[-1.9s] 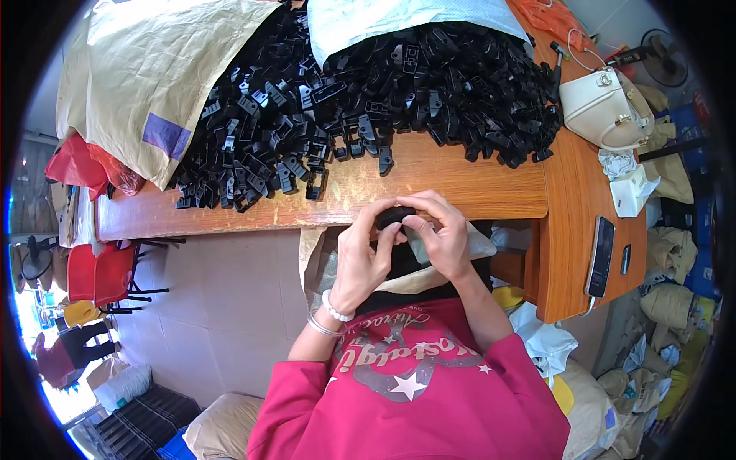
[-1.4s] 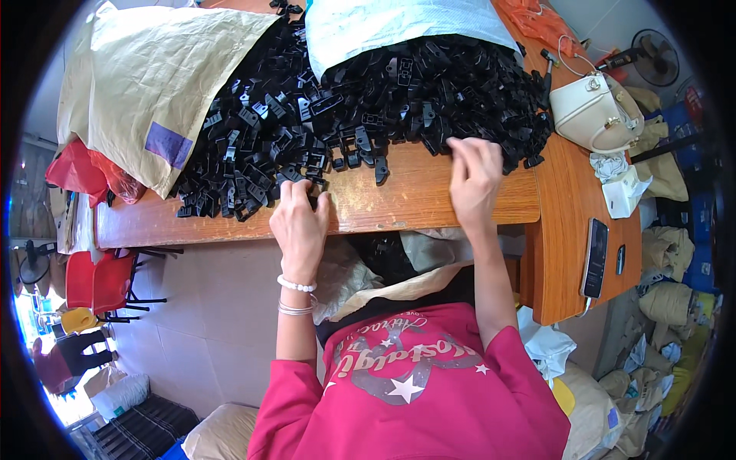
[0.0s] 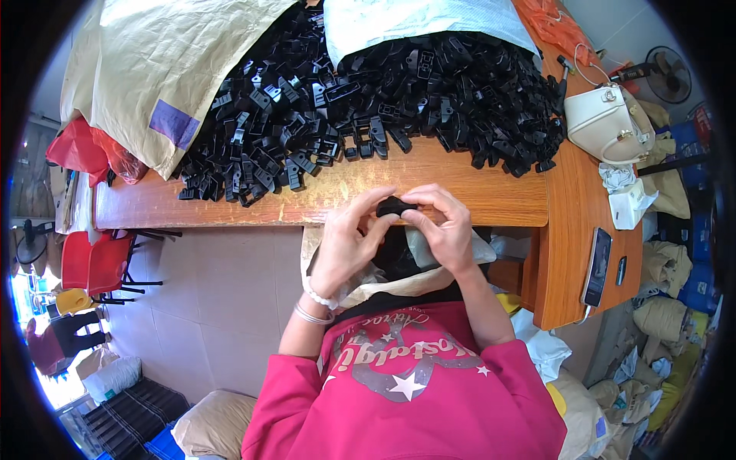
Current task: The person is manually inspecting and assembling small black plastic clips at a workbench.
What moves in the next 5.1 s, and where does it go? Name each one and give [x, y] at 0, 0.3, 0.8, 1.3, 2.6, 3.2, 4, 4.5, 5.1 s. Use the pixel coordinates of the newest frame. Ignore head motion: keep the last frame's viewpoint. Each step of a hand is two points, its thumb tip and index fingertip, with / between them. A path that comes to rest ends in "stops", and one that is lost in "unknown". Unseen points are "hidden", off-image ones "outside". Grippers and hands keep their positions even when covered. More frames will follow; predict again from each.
black plastic clip insert: hidden hidden [432, 163] [424, 188] hidden hidden hidden hidden hidden
black plastic clip insert: hidden hidden [392, 177] [392, 177] [394, 184] [394, 202] [391, 212] [385, 221] hidden
black plastic clip frame: hidden hidden hidden hidden [352, 151] [382, 202] [381, 213] [376, 223] hidden
left hand: [391, 220]/[387, 188] [383, 140]/[362, 120] [379, 167]/[375, 148] [370, 177]/[363, 171] [366, 162]/[345, 160] [381, 215]/[378, 190] [379, 227]/[376, 197] [374, 230]/[363, 202] [318, 188]/[320, 175]
right hand: [405, 219]/[403, 203] [413, 164]/[411, 149] [439, 173]/[437, 157] [425, 201]/[427, 185] [405, 187]/[403, 171] [400, 205]/[397, 193] [398, 214]/[395, 195] [389, 236]/[389, 214] [413, 178]/[414, 164]

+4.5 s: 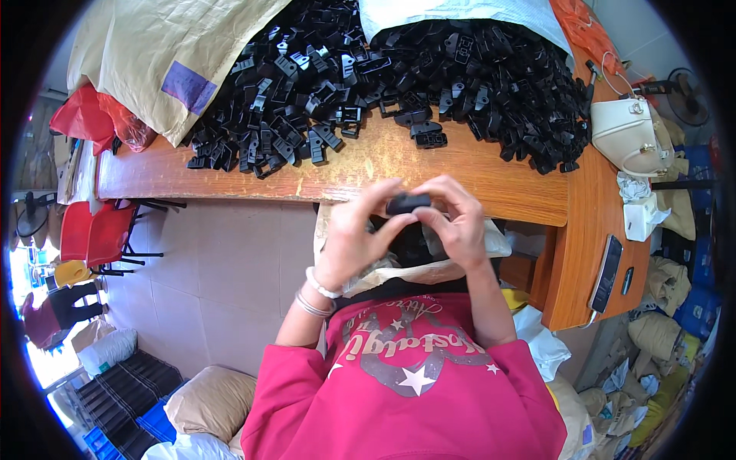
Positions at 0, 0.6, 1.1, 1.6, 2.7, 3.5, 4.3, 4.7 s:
black plastic clip insert: [431, 140] [431, 152] [409, 178] [413, 187] hidden hidden hidden hidden
black plastic clip frame: hidden [359, 150] [359, 150] [359, 150] [381, 173] hidden hidden hidden
black plastic clip insert: [425, 129] [425, 129] [425, 129] [425, 129] [416, 152] hidden hidden hidden
black plastic clip insert: hidden hidden hidden hidden [413, 126] [413, 126] [390, 160] [392, 169]
left hand: [399, 211]/[390, 181] [340, 162]/[344, 150] [398, 186]/[400, 174] [407, 199]/[405, 176] [383, 183]/[388, 157] [377, 163]/[371, 151] [396, 173]/[391, 155] [393, 180]/[389, 151]
right hand: [413, 219]/[415, 196] [439, 162]/[443, 147] [426, 190]/[425, 174] [430, 195]/[424, 184] [425, 164]/[424, 147] [422, 183]/[414, 176] [410, 170]/[411, 158] [405, 176]/[417, 135]

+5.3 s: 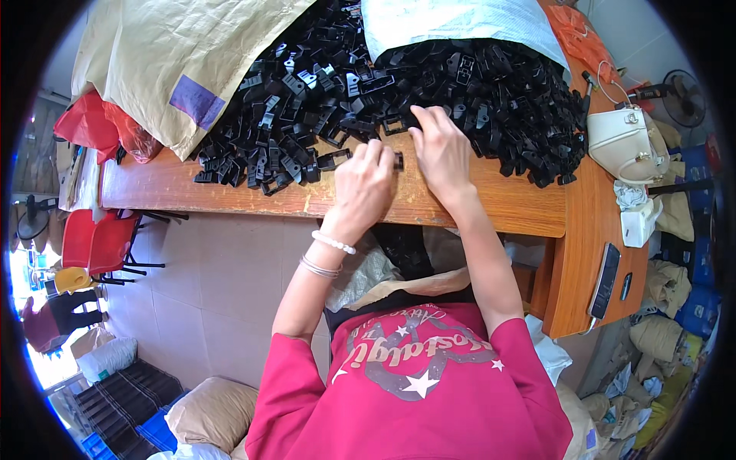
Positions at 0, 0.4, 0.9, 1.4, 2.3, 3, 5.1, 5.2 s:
black plastic clip frame: [391, 161] [397, 172] [414, 188] [417, 193] hidden hidden hidden hidden
black plastic clip frame: [333, 160] [333, 160] [333, 160] [333, 160] [375, 163] [396, 194] hidden hidden
black plastic clip insert: hidden hidden hidden hidden hidden [453, 166] [408, 179] [409, 179]
left hand: [377, 168]/[387, 152] [402, 179]/[394, 159] [413, 205]/[408, 182] [414, 209]/[417, 181] [367, 174]/[366, 166] [399, 202]/[400, 180] [398, 157]/[393, 151] [400, 157]/[396, 151]
right hand: [415, 129]/[417, 109] [431, 154]/[432, 144] [431, 197]/[428, 179] [426, 205]/[424, 176] [422, 144]/[425, 134] [416, 200]/[413, 185] [412, 190]/[411, 171] [411, 190]/[411, 171]

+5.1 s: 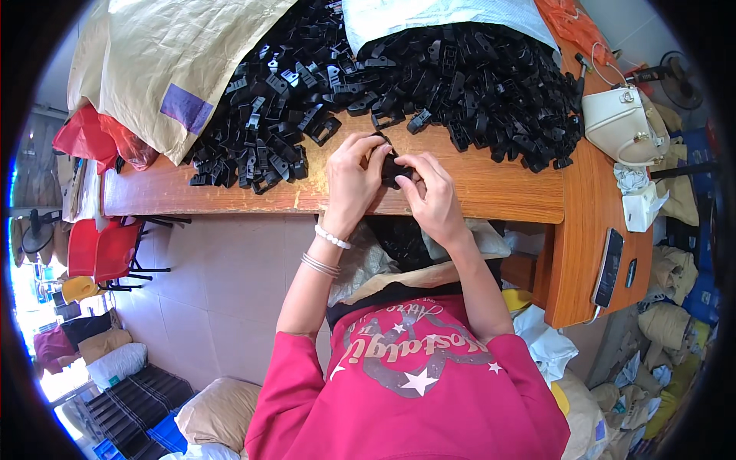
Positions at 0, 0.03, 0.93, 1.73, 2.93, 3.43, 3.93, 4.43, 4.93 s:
black plastic clip insert: [398, 170] [398, 170] [408, 178] [414, 182] hidden hidden hidden hidden hidden
black plastic clip frame: [383, 146] [383, 146] [397, 155] [404, 184] hidden hidden hidden hidden hidden
left hand: [387, 148]/[382, 143] [389, 148]/[384, 142] [396, 157]/[384, 142] [414, 196]/[411, 179] [375, 63]/[362, 61] [380, 103]/[379, 94] [353, 152]/[348, 148] [362, 143]/[350, 144] [399, 209]/[393, 181]
right hand: [402, 181]/[401, 162] [402, 181]/[400, 162] [414, 186]/[416, 167] [425, 196]/[429, 187] [391, 83]/[412, 62] [396, 119]/[413, 107] [421, 137]/[418, 116] [397, 166]/[386, 151] [419, 185]/[418, 172]

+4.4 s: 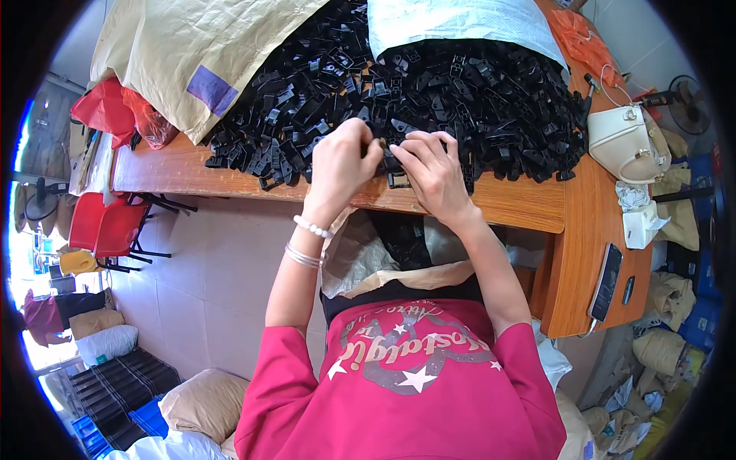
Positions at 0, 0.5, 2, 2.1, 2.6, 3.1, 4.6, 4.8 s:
black plastic clip frame: hidden [403, 193] [414, 215] [418, 216] hidden hidden hidden hidden
black plastic clip frame: hidden hidden [405, 178] [405, 178] [408, 180] [416, 204] [424, 219] hidden
black plastic clip insert: hidden hidden [467, 182] [467, 182] [467, 183] [459, 191] [435, 217] hidden
left hand: [376, 141]/[365, 141] [407, 205]/[403, 179] [413, 227]/[415, 197] [417, 229]/[417, 202] [404, 191]/[399, 185] [413, 217]/[411, 192] [422, 231]/[424, 209] [376, 179]/[372, 174]
right hand: [408, 166]/[398, 150] [427, 183]/[427, 171] [425, 220]/[428, 195] [427, 221]/[431, 199] [462, 193]/[474, 181] [468, 209]/[466, 190] [434, 228]/[435, 208] [446, 211]/[443, 198]

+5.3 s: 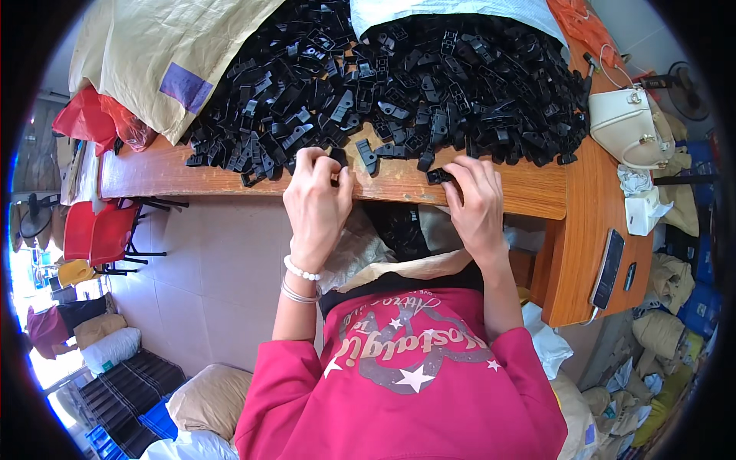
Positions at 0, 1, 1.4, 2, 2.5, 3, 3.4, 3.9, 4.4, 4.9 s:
black plastic clip insert: [440, 176] [405, 200] hidden hidden hidden hidden hidden hidden hidden hidden
black plastic clip frame: [367, 156] [367, 156] [365, 153] [390, 189] [398, 203] [402, 202] hidden hidden hidden hidden
black plastic clip insert: [425, 161] [425, 161] [426, 162] [433, 173] [404, 202] [412, 198] hidden hidden hidden hidden
black plastic clip frame: hidden hidden hidden [321, 155] [321, 155] [321, 155] [331, 148] [376, 189] [389, 200] hidden
black plastic clip insert: [392, 152] [392, 152] [392, 152] [392, 152] [392, 152] [392, 152] [395, 151] [404, 176] [400, 200] hidden
left hand: [345, 168]/[335, 173] [401, 214]/[401, 187] [377, 163]/[363, 170] [396, 202]/[389, 178] [406, 220]/[407, 196] [403, 215]/[403, 183] [339, 162]/[333, 154] [380, 199]/[374, 174] [396, 214]/[395, 189] [375, 187]/[370, 175]
right hand: [454, 183]/[450, 167] [416, 206]/[416, 182] [439, 179]/[429, 161] [440, 187]/[443, 172] [421, 208]/[418, 198] [417, 206]/[420, 180] [406, 167]/[410, 150] [417, 184]/[416, 169] [407, 202]/[407, 191] [410, 194]/[410, 186]

